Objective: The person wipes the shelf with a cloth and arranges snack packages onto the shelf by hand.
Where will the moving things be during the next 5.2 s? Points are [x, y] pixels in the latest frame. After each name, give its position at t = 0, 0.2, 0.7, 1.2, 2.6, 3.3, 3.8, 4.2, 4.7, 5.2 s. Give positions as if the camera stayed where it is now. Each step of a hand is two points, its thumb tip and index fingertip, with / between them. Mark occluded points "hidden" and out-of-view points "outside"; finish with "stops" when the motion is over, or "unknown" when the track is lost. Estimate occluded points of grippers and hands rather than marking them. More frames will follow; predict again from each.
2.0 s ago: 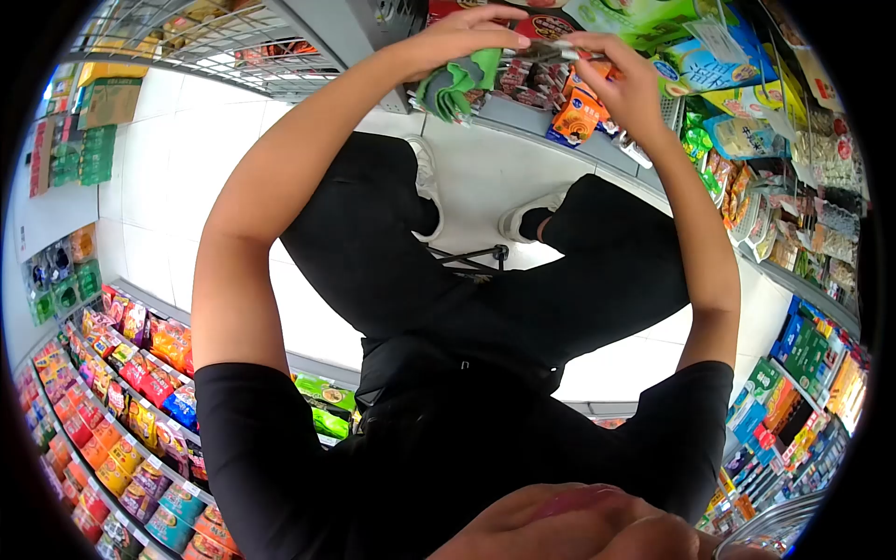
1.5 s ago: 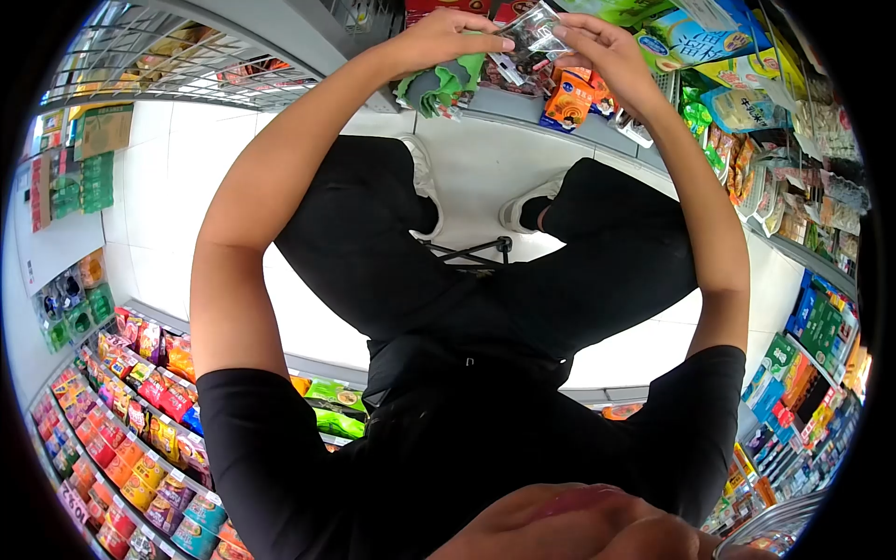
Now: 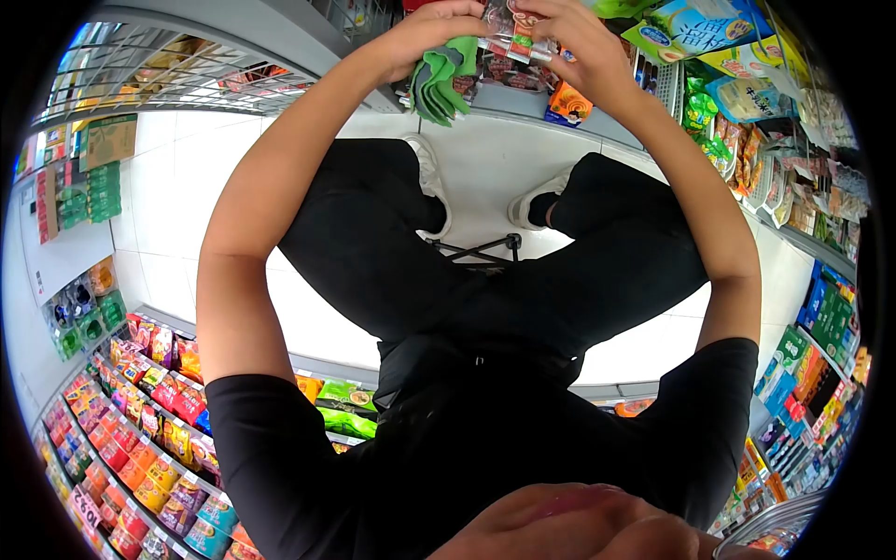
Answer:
green and grey cleaning cloth: [444, 78] [442, 79] [441, 84] [463, 127] [447, 30] [478, 64] [471, 62] [441, 77] [393, 120] [366, 124]
bunch of clear and red snack packets: [515, 31] [512, 25] [509, 29] [530, 88] [546, 35] [504, 17] [511, 20] hidden hidden hidden
left hand: [488, 28]/[495, 27] [489, 24]/[499, 17] [492, 39]/[503, 22] [507, 102]/[509, 79] [510, 46]/[510, 30] [501, 54]/[503, 36] [496, 52]/[497, 36] [482, 76]/[494, 55] [451, 103]/[458, 85] [419, 118]/[402, 105]
right hand: [544, 55]/[543, 35] [543, 60]/[533, 29] [534, 65]/[521, 29] [532, 108]/[529, 78] [571, 44]/[575, 27] [505, 25]/[506, 9] [514, 28]/[512, 13] [512, 26]/[513, 15] [521, 21]/[522, 19] [493, 30]/[500, 24]

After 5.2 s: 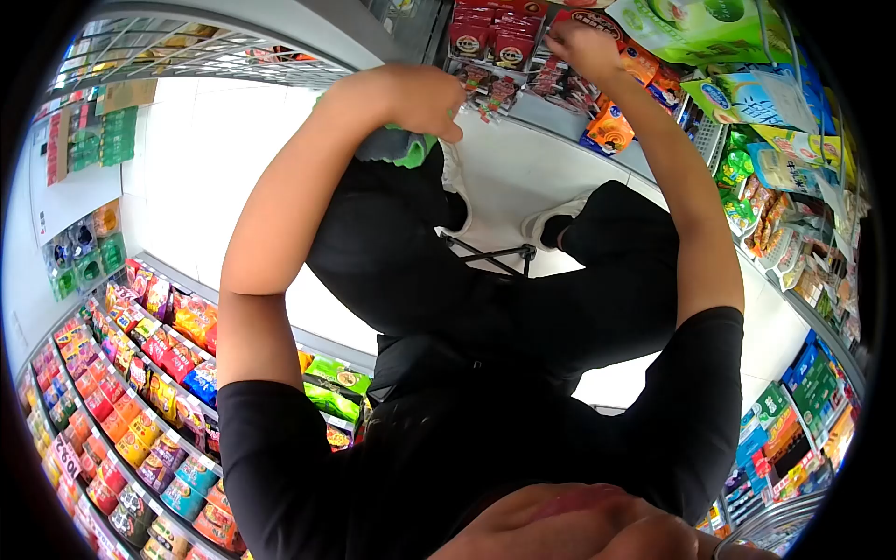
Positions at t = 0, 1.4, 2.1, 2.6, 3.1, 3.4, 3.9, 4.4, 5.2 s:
green and grey cleaning cloth: [399, 146] [585, 134] [669, 149] [676, 154] [672, 126] stops
bunch of clear and red snack packets: hidden hidden [470, 83] [478, 84] [600, 104] [610, 93] [582, 97] [578, 116] [590, 124]
left hand: [455, 139]/[439, 119] [564, 91]/[556, 68] [462, 103]/[473, 73] [468, 76]/[474, 72] [568, 99]/[613, 104] [572, 93]/[622, 82] [555, 122]/[566, 81] [566, 139]/[565, 120] [545, 118]/[552, 93]
right hand: [548, 45]/[556, 39] [592, 97]/[581, 77] [638, 125]/[639, 110] [645, 134]/[648, 118] [633, 77]/[597, 93] [635, 74]/[609, 76] [597, 121]/[598, 88] [577, 140]/[583, 105] [596, 122]/[592, 99]

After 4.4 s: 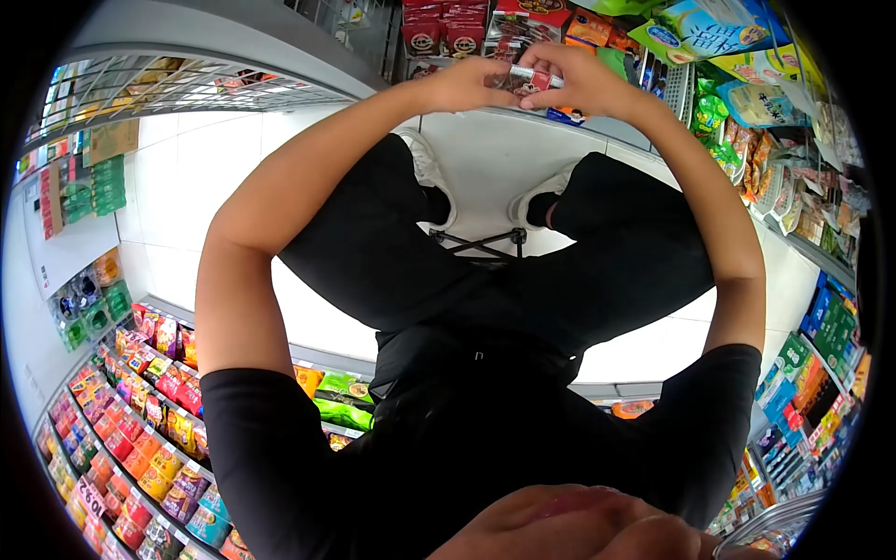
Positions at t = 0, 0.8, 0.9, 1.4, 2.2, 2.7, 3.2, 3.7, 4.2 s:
bunch of clear and red snack packets: [526, 81] [544, 89] [571, 68] [529, 19] [508, 26] [511, 20] stops
left hand: [518, 105]/[517, 89] [501, 94]/[504, 69] [491, 71]/[498, 45] [496, 62]/[500, 34] [494, 68]/[496, 37] [498, 29]/[498, 15] [501, 33]/[502, 28] [504, 35]/[502, 34] [505, 32]/[505, 23]
right hand: [528, 103]/[528, 69] [549, 86]/[541, 65] [569, 65]/[564, 46] [537, 18]/[541, 2] [515, 23]/[516, 7] [522, 19]/[518, 4] [523, 16]/[523, 10] [521, 23]/[516, 15] [532, 23]/[529, 20]

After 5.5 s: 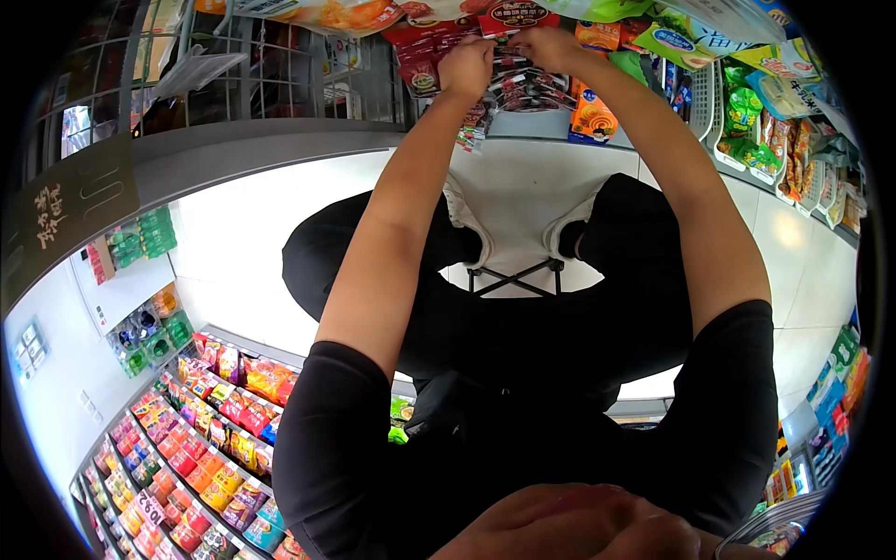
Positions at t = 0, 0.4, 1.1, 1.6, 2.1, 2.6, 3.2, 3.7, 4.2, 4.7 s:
bunch of clear and red snack packets: [510, 52] [507, 48] [507, 52] [512, 54] [514, 49] [522, 62] [527, 58] [507, 50] [518, 56] hidden
left hand: [493, 50]/[494, 43] [486, 58]/[490, 51] [499, 63]/[504, 55] [504, 65]/[506, 55] [500, 79]/[492, 55] [496, 75]/[497, 63] [520, 80]/[517, 55] [496, 80]/[494, 53] [471, 75]/[476, 61] [467, 155]/[471, 121]
right hand: [521, 51]/[511, 43] [527, 32]/[519, 25] [517, 47]/[507, 35] [517, 41]/[519, 34] [525, 35]/[530, 30] [544, 71]/[550, 64] [548, 56]/[546, 42] [515, 38]/[509, 32] [510, 42]/[510, 34] [545, 112]/[525, 87]

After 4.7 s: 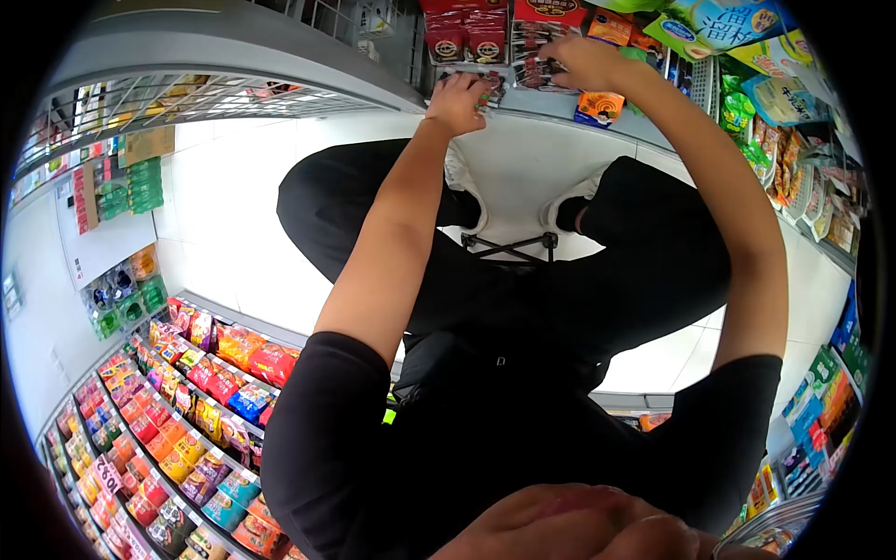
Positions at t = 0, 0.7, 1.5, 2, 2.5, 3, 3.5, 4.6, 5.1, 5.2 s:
bunch of clear, red and green snack packets: [484, 91] [485, 88] [482, 79] [589, 47] [556, 44] [547, 41] [544, 35] [532, 108] [536, 88] [537, 86]
left hand: [480, 117]/[489, 86] [491, 113]/[496, 81] [480, 81]/[482, 60] [557, 59]/[606, 27] [550, 66]/[577, 7] [535, 33]/[546, 24] [521, 40]/[529, 27] [516, 130]/[526, 92] [517, 123]/[525, 92] [516, 119]/[525, 87]
right hand: [562, 78]/[546, 56] [597, 100]/[586, 74] [618, 77]/[615, 61] [615, 4]/[580, 19] [584, 23]/[571, 6] [556, 28]/outside [575, 11]/[572, 9] [594, 114]/[584, 98] [578, 106]/[565, 101] [578, 105]/[564, 100]

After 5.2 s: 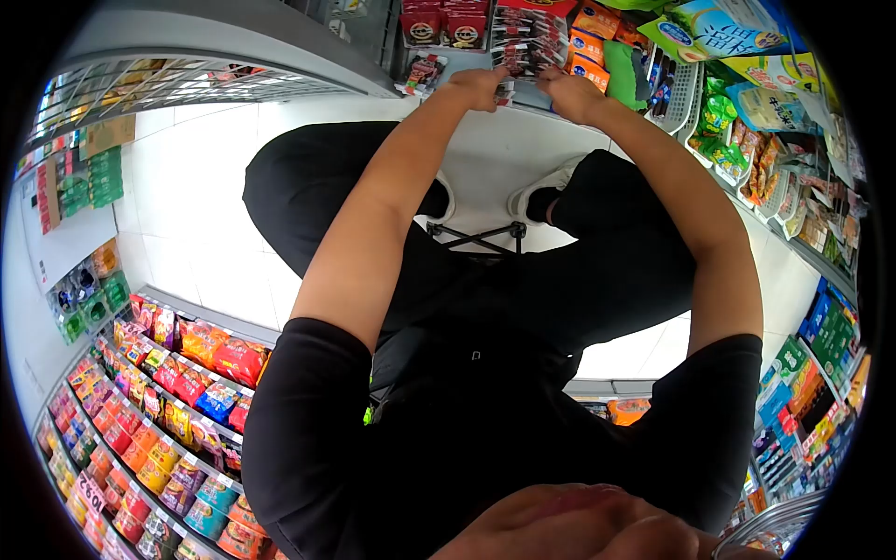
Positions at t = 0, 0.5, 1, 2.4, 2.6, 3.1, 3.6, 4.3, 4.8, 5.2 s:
left hand: [491, 108]/[503, 75] [482, 104]/[494, 77] [488, 94]/[498, 62] [484, 80]/[480, 58] [484, 80]/[482, 55] [491, 82]/[499, 56] [492, 87]/[501, 69] [494, 89]/[498, 68] [485, 82]/[491, 73] [478, 84]/[484, 70]
right hand: [558, 96]/[544, 90] [560, 88]/[562, 83] [568, 79]/[564, 72] [571, 80]/[571, 72] [568, 76]/[570, 69] [567, 81]/[562, 76] [571, 82]/[570, 72] [574, 81]/[573, 70] [561, 83]/[555, 76] [567, 81]/[566, 74]

